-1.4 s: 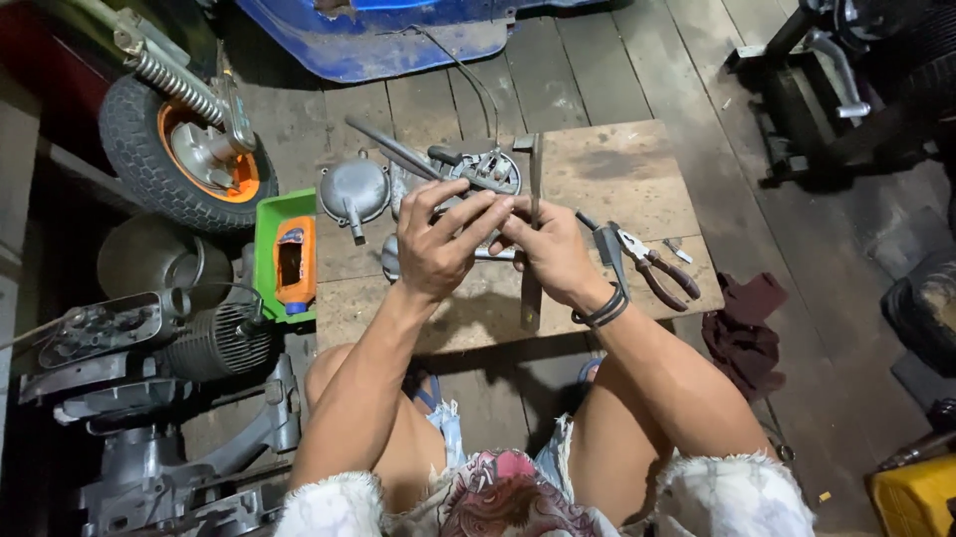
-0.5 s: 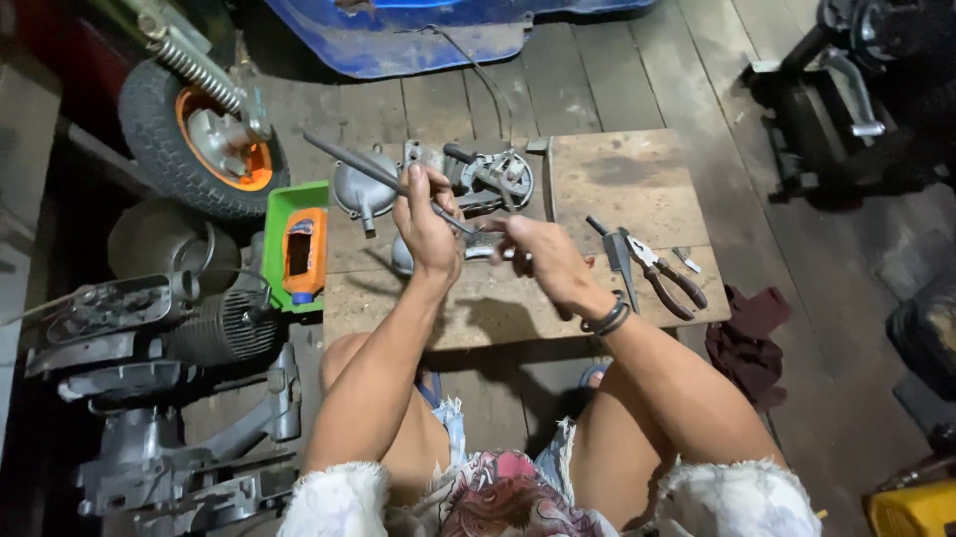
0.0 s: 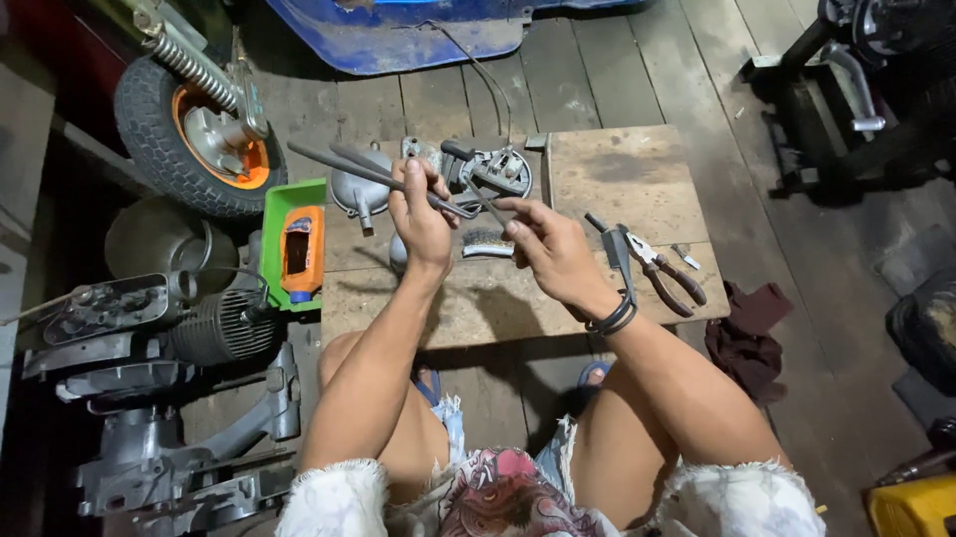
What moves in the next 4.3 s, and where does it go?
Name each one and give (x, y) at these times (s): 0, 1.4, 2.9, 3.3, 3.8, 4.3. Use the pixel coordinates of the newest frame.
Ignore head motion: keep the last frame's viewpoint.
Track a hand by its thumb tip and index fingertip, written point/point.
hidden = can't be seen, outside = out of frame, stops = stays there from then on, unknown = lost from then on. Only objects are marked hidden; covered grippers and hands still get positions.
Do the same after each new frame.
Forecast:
flat metal file: (527, 251) (512, 263) stops
left hand: (407, 162)/(430, 174) (387, 166)/(424, 195) (384, 159)/(419, 190) (391, 159)/(427, 191) (389, 161)/(427, 191) (384, 159)/(421, 188)
right hand: (511, 225)/(497, 205) (496, 242)/(482, 222) (491, 241)/(478, 223) (493, 239)/(476, 221) (492, 240)/(478, 221) (494, 244)/(483, 226)

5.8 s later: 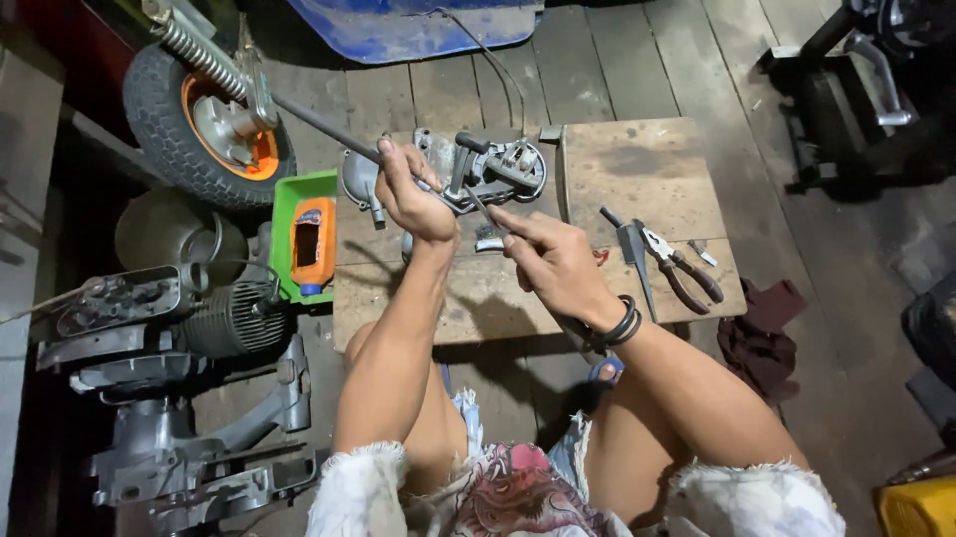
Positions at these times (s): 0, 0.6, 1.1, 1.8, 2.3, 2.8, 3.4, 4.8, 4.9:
long dark metal pliers: (370, 154) (377, 157) (386, 156) (392, 156) (394, 157) (397, 156) (356, 143) (416, 152) (417, 152)
flat metal file: (529, 265) (528, 268) (526, 262) (528, 260) (529, 260) (529, 259) (572, 252) (537, 253) (537, 252)
left hand: (376, 147)/(416, 182) (381, 146)/(420, 179) (391, 146)/(432, 179) (395, 148)/(434, 182) (398, 151)/(435, 184) (403, 152)/(440, 190) (360, 132)/(403, 168) (433, 153)/(459, 197) (433, 154)/(460, 196)
right hand: (515, 238)/(495, 211) (505, 240)/(485, 215) (503, 241)/(481, 216) (501, 235)/(483, 214) (501, 237)/(482, 214) (502, 239)/(484, 215) (563, 212)/(552, 174) (505, 217)/(502, 218) (504, 220)/(502, 220)

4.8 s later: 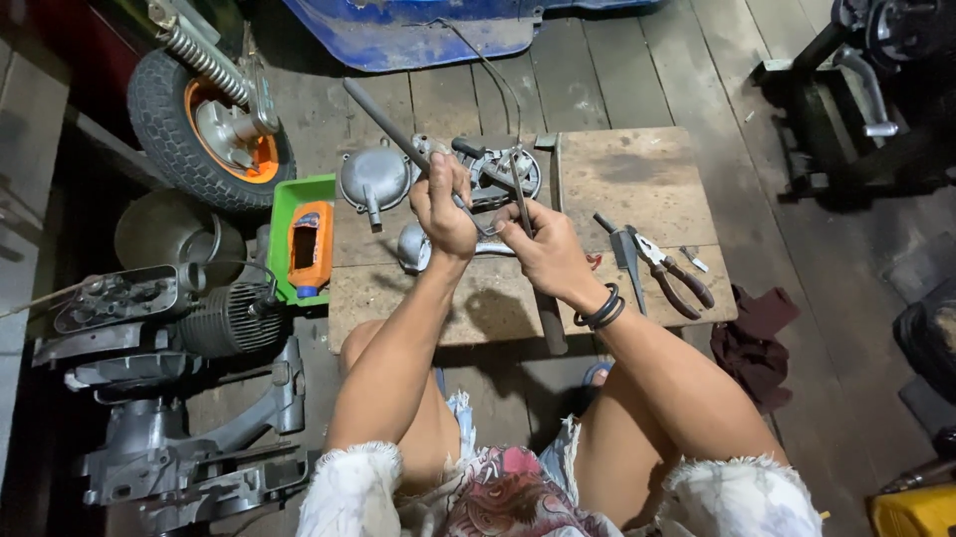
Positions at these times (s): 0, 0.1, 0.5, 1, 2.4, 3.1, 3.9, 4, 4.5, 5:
long dark metal pliers: (417, 157) (418, 157) (423, 151) (426, 151) (448, 163) (441, 187) (424, 188) (425, 189) stops
flat metal file: (535, 257) (535, 255) (536, 254) (539, 254) (537, 253) (559, 242) (556, 243) (554, 240) stops
left hand: (433, 158)/(458, 201) (433, 158)/(459, 200) (439, 156)/(463, 197) (444, 155)/(465, 196) (424, 141)/(403, 144) (382, 142)/(409, 126) (353, 154)/(378, 130) (358, 157)/(380, 129) (365, 154)/(378, 145) (376, 155)/(382, 143)
right hand: (503, 221)/(501, 222) (502, 224)/(500, 224) (503, 231)/(500, 233) (508, 229)/(506, 234) (502, 234)/(503, 233) (523, 222)/(532, 230) (512, 232)/(512, 204) (510, 230)/(511, 208) (515, 225)/(517, 215) (518, 220)/(519, 208)

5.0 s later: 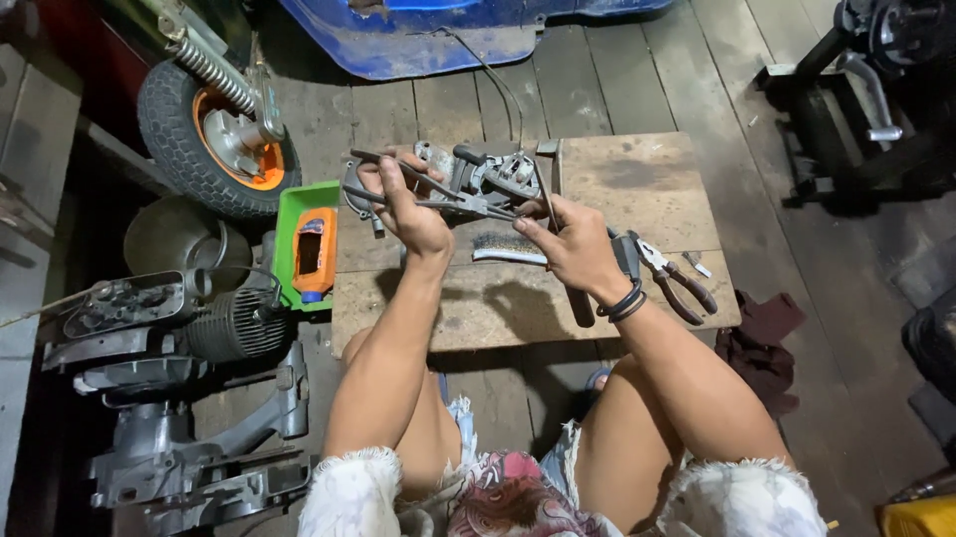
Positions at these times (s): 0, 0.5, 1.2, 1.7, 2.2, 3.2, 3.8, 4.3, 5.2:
long dark metal pliers: (435, 192) (440, 189) (455, 196) (448, 199) (452, 196) (454, 192) (459, 193) (455, 194) (477, 204)
flat metal file: (560, 240) (561, 241) (564, 240) (563, 239) (565, 238) (567, 240) (556, 237) (565, 217) (587, 255)
left hand: (379, 161)/(385, 149) (393, 166)/(385, 127) (439, 202)/(403, 110) (434, 181)/(414, 144) (441, 178)/(421, 137) (434, 167)/(417, 123) (470, 157)/(457, 129) (451, 168)/(463, 122) (481, 207)/(496, 127)
right hand: (519, 225)/(521, 213) (517, 227)/(518, 209) (518, 227)/(527, 215) (526, 226)/(531, 215) (525, 223)/(531, 213) (528, 228)/(537, 221) (527, 227)/(541, 252) (527, 226)/(520, 215) (519, 241)/(514, 238)

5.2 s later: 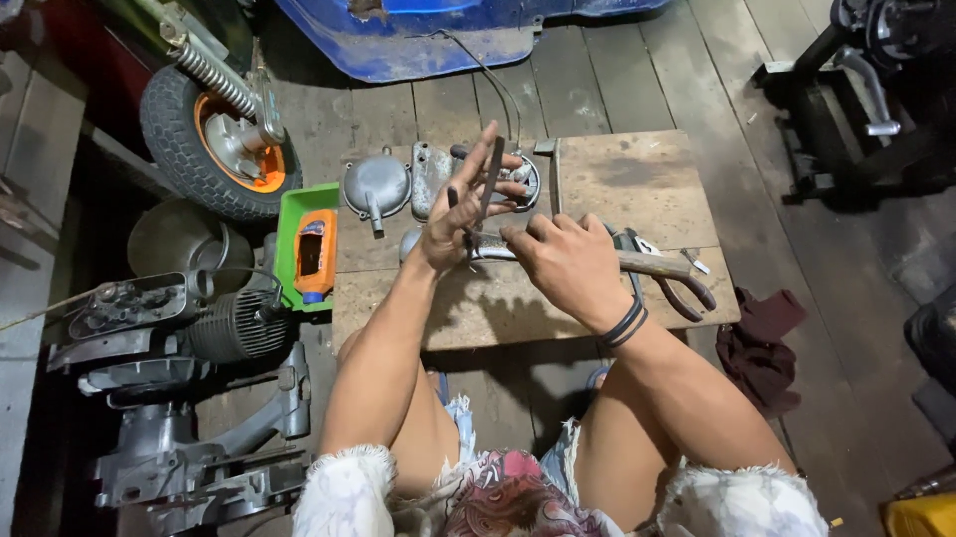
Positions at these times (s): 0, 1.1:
left hand: (479, 206)/(493, 126) (498, 202)/(480, 122)
right hand: (517, 240)/(513, 237) (525, 239)/(532, 246)

